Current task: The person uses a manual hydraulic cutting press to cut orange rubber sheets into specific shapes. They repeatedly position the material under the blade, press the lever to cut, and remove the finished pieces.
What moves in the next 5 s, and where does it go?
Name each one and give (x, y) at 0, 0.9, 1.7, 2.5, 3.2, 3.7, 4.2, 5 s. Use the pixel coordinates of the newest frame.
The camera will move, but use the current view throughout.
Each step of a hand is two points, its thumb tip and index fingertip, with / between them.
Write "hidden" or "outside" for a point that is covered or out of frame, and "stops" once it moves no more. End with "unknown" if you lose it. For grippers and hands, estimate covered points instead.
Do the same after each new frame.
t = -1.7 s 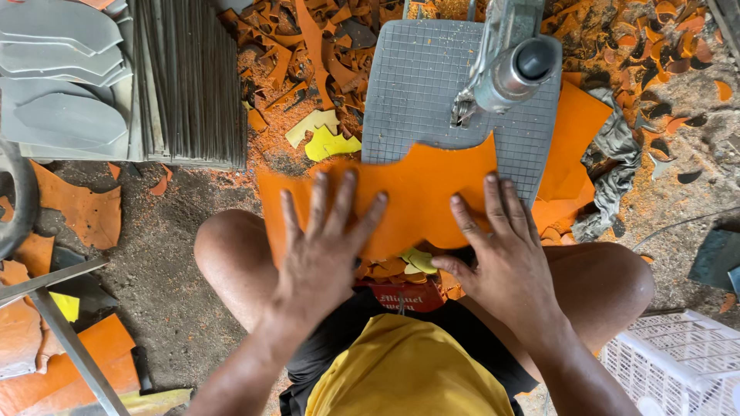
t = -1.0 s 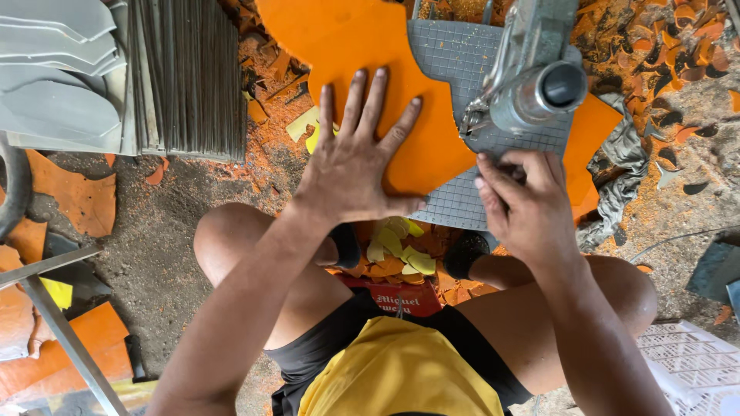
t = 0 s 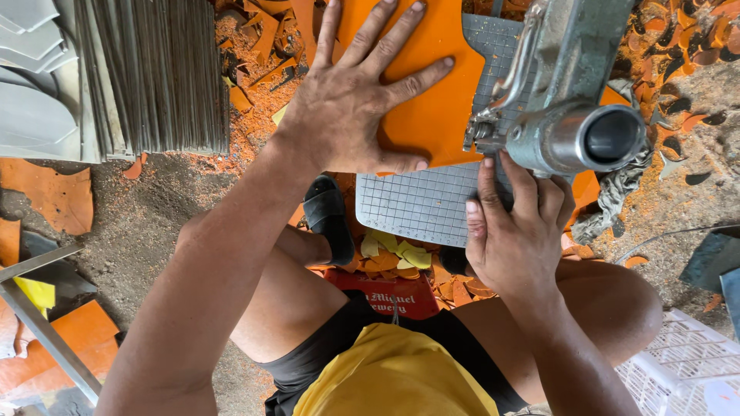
large orange rubber sheet: (405, 64) (386, 57) (313, 73) (310, 130) (408, 246) (416, 237) stops
left hand: (427, 172)/(451, 62) (441, 161)/(433, 52) (449, 154)/(382, 82) (450, 149)/(395, 92) (421, 325)/(432, 254) (426, 317)/(431, 246) (419, 280)/(435, 239) (437, 297)/(453, 237)
right hand: (470, 205)/(485, 168) (476, 191)/(488, 155) (485, 165)/(491, 130) (488, 186)/(496, 153) (440, 253)/(496, 185) unknown

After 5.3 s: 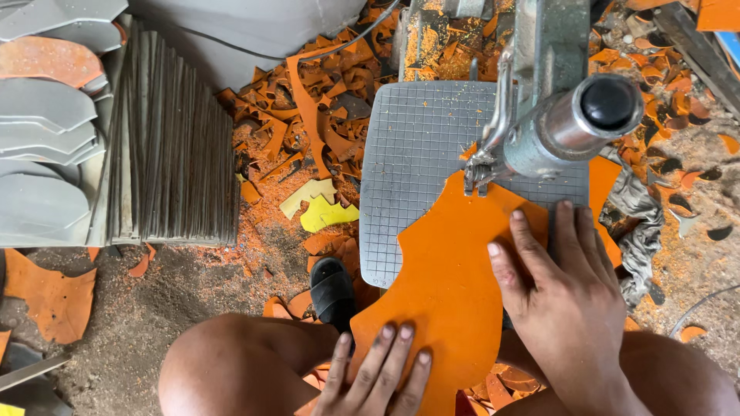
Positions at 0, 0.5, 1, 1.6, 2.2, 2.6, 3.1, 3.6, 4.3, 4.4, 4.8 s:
large orange rubber sheet: (439, 306) (448, 301) (457, 292) (475, 284) (501, 276) (524, 263) (535, 235) (537, 215) (536, 186) (535, 184) (516, 147)
left hand: (416, 374)/(425, 338) (444, 410)/(440, 362) (457, 394)/(457, 352) (493, 382)/(492, 344) (559, 401)/(550, 384) (598, 406)/(588, 391) (650, 401)/(637, 388) (436, 244)/(450, 188) (429, 235)/(427, 181) (431, 234)/(429, 181) (418, 219)/(420, 178)
right hand: (494, 253)/(517, 215) (508, 226)/(520, 197) (510, 201)/(516, 171) (518, 176)/(520, 169) (503, 209)/(530, 159) (521, 181)/(518, 163) (537, 162)/(536, 157) (475, 252)/(526, 191) (502, 233)/(528, 175) (506, 232)/(526, 173) (526, 221)/(535, 184)

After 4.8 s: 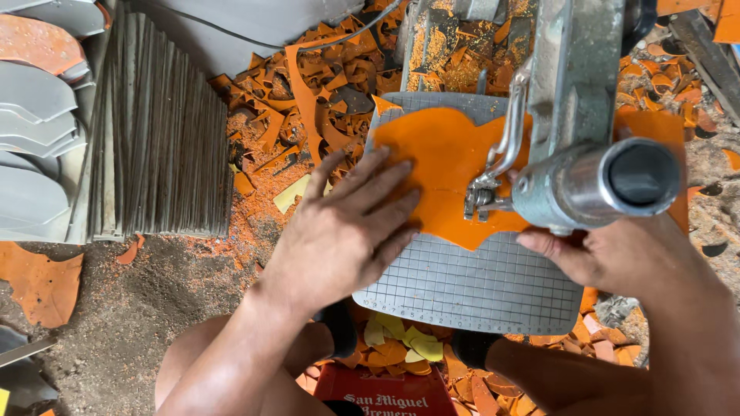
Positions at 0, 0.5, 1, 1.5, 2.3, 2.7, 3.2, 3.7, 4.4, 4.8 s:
large orange rubber sheet: (520, 168) (514, 145) (498, 141) (498, 128) (521, 97) (590, 202) (475, 287) (458, 279) (454, 266) (454, 265)
small rounded orange rubber cutout: hidden hidden hidden hidden (444, 164) (423, 361) hidden hidden hidden hidden
left hand: (413, 240)/(418, 197) (431, 256)/(419, 192) (434, 245)/(421, 178) (438, 232)/(428, 168) (429, 192)/(438, 146) (445, 354)/(448, 312) outside/(461, 287) (488, 367)/(464, 288) (496, 357)/(468, 276) (492, 352)/(467, 268)
right hand: (525, 241)/(537, 201) (543, 220)/(539, 179) (539, 187)/(538, 150) (541, 185)/(540, 152) (542, 160)/(550, 157) (544, 248)/(585, 164) (532, 341)/(531, 274) (539, 290)/(522, 231) (548, 275)/(571, 252) (554, 280)/(591, 265)

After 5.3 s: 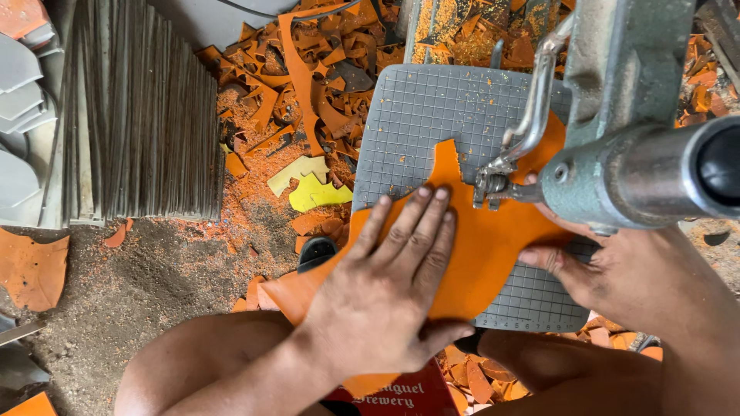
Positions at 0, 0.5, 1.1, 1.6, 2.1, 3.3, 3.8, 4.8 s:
large orange rubber sheet: (434, 254) (417, 225) (430, 162) (440, 133) (458, 108) (481, 78) (502, 67) (545, 89)
left hand: (468, 332)/(443, 212) (423, 303)/(435, 179) (372, 235)/(383, 121) (480, 330)/(425, 239) (499, 312)/(421, 224) (479, 254)/(428, 168) (470, 232)/(433, 144) (464, 175)/(467, 96)
right hand: (538, 266)/(557, 210) (501, 263)/(529, 200) (485, 285)/(533, 218) (550, 303)/(537, 273) (527, 298)/(522, 262) (498, 261)/(514, 230) (494, 248)/(512, 218) (503, 237)/(520, 212)

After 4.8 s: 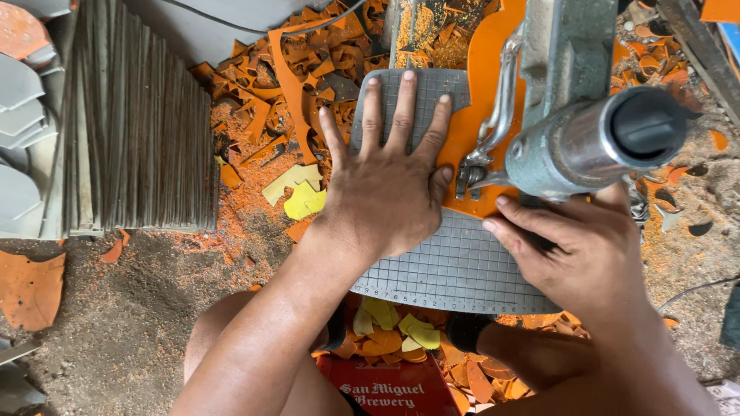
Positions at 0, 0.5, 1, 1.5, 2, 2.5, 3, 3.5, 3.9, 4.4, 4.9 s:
large orange rubber sheet: (515, 87) (543, 83) (610, 67) (638, 88) (645, 156) (672, 226) (639, 274) (634, 290) (636, 287) (593, 267) (586, 265)
left hand: (446, 170)/(445, 97) (457, 147)/(471, 88) (467, 129)/(483, 81) (480, 129)/(453, 46) (392, 152)/(380, 132) (452, 267)/(455, 226) (418, 279)/(446, 225) (418, 274)/(443, 220) (428, 257)/(446, 208) (425, 250)/(447, 196) (444, 248)/(447, 190)
right hand: (486, 227)/(500, 202) (480, 222)/(502, 201) (482, 220)/(505, 203) (520, 198)/(517, 166) (506, 231)/(516, 165) (483, 222)/(515, 176) (485, 239)/(520, 207) (478, 235)/(515, 208) (484, 222)/(520, 196) (486, 217)/(513, 190) (489, 204)/(511, 191)

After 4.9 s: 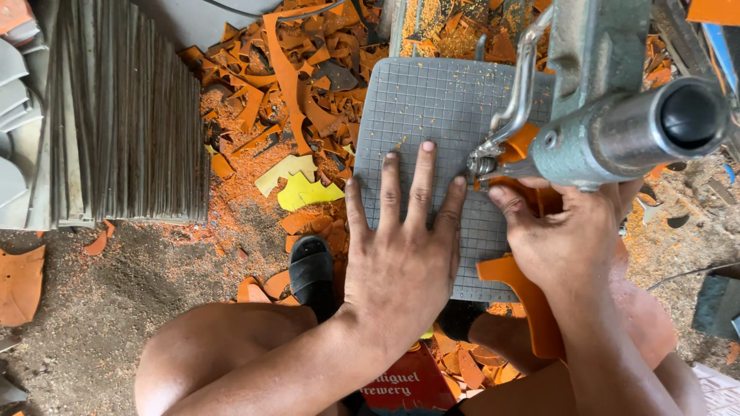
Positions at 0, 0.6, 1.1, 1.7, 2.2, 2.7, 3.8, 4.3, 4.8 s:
large orange rubber sheet: (590, 254) (585, 251) (591, 258) (632, 265) (658, 242) (605, 301) (359, 89) (410, 50) (448, 45)
curved orange rubber cutout: hidden hidden hidden (494, 268) (478, 245) hidden hidden hidden hidden
left hand: (452, 238)/(455, 181) (440, 208)/(452, 147) (479, 296)/(487, 256) (475, 334)/(449, 308) (448, 332)/(435, 262) (505, 377)/(465, 281) (422, 225)/(409, 167) (421, 197)/(451, 163) (431, 192)/(469, 153)
right hand: (494, 195)/(516, 183) (512, 165)/(548, 136) (558, 252)/(547, 228) (533, 301)/(531, 275) (507, 303)/(510, 251) (658, 270)/(687, 230) (492, 241)/(491, 232) (490, 210)/(497, 194) (499, 203)/(511, 184)

